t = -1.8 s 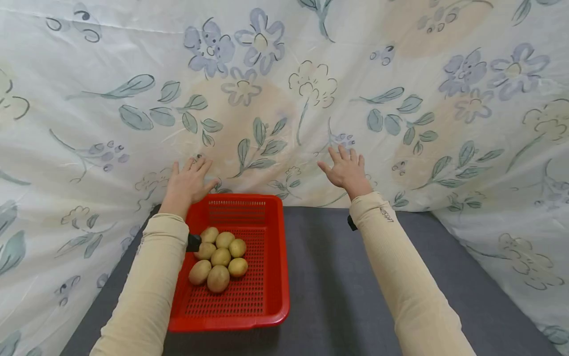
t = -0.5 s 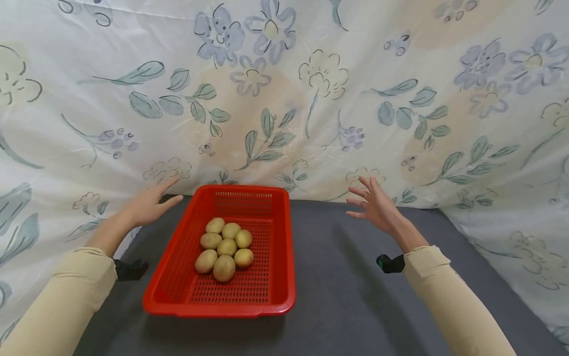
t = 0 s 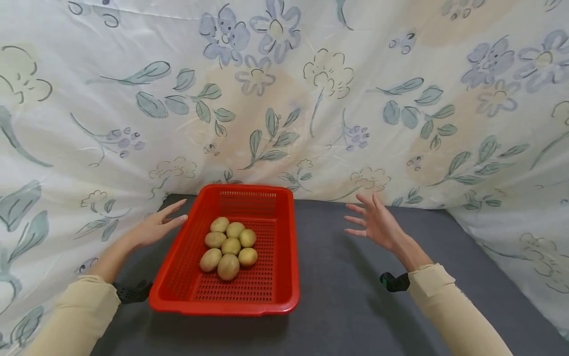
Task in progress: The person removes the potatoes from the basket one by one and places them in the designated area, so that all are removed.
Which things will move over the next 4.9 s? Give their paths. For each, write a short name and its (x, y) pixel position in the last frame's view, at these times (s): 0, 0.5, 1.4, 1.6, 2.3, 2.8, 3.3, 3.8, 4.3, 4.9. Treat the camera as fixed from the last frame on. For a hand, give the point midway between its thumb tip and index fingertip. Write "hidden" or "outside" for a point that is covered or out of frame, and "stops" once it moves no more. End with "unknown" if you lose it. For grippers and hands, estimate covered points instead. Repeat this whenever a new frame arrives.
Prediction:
small golden potato: (248, 238) (248, 238) (248, 238) (248, 238) (248, 238) (248, 238) (248, 238) (248, 238) (248, 237) (253, 222)
left hand: (186, 210) (191, 224) (190, 230) (192, 227) (193, 223) stops
right hand: (367, 193) (351, 202) (293, 185) (283, 185) (273, 180) (254, 193) (253, 209) (245, 226) (245, 231) (249, 215)

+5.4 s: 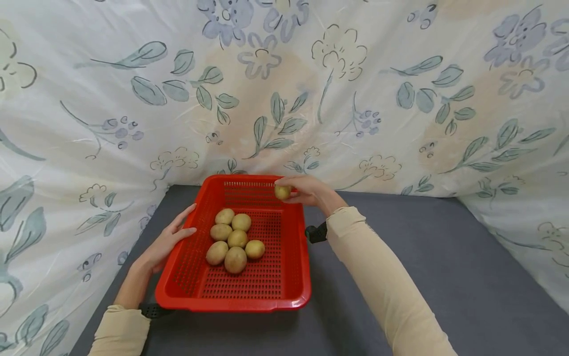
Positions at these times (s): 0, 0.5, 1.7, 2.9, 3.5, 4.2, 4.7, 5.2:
small golden potato: (283, 191) (322, 197) (327, 224) (336, 226) stops
right hand: (278, 183) (318, 189) (326, 215) (336, 217) (343, 211) (342, 174) (307, 164) (273, 176)

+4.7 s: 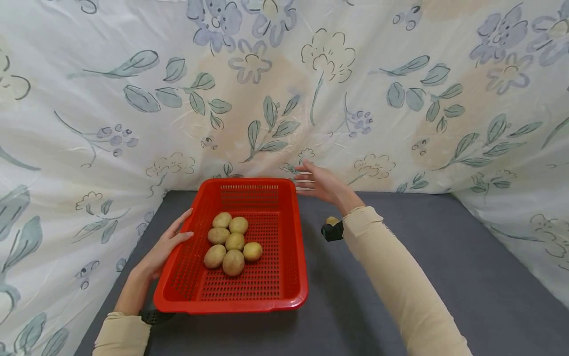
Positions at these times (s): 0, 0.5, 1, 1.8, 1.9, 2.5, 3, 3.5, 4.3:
small oval yellow potato: (252, 251) (252, 251) (252, 251) (252, 251) (252, 251) (253, 252) (253, 251) (253, 249) (251, 229)
right hand: (300, 165) (267, 178) (248, 196) (247, 227) (246, 231) (245, 249) (246, 250) (246, 247) (247, 226)

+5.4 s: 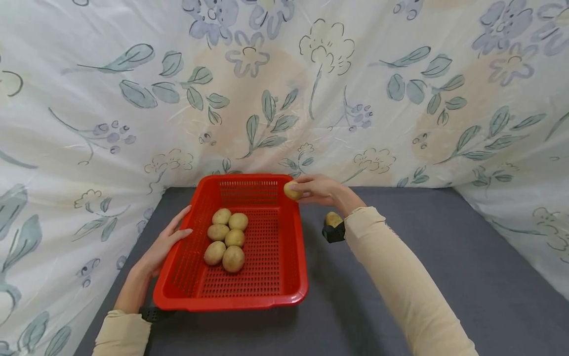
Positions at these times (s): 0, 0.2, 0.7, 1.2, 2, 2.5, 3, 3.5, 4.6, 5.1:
small oval yellow potato: (293, 191) (303, 187) (329, 189) (345, 202) (350, 219) stops
right hand: (292, 184) (305, 181) (330, 184) (347, 197) (351, 215) (353, 215) (354, 214) (355, 216) (374, 198) (364, 181)

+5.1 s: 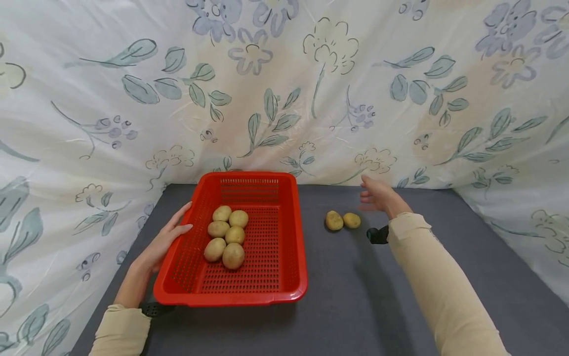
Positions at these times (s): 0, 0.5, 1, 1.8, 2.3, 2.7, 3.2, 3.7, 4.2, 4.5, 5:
right hand: (365, 180) (337, 168) (309, 162) (278, 164) (257, 177) (253, 179) (249, 184) (245, 197) (237, 213) (237, 217) (236, 220)

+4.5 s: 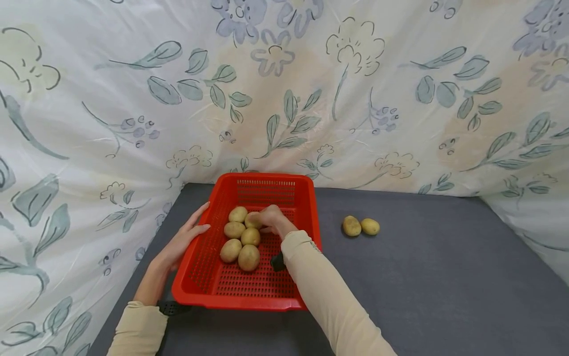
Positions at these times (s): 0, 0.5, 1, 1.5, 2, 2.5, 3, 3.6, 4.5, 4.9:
round pale potato: (253, 221) (253, 220) (254, 218) (259, 208) (264, 200) (274, 192) (291, 186) (313, 180) (353, 187) (371, 199)
right hand: (253, 218) (253, 221) (252, 219) (258, 206) (264, 196) (273, 189) (290, 181) (314, 175) (354, 183) (372, 194)

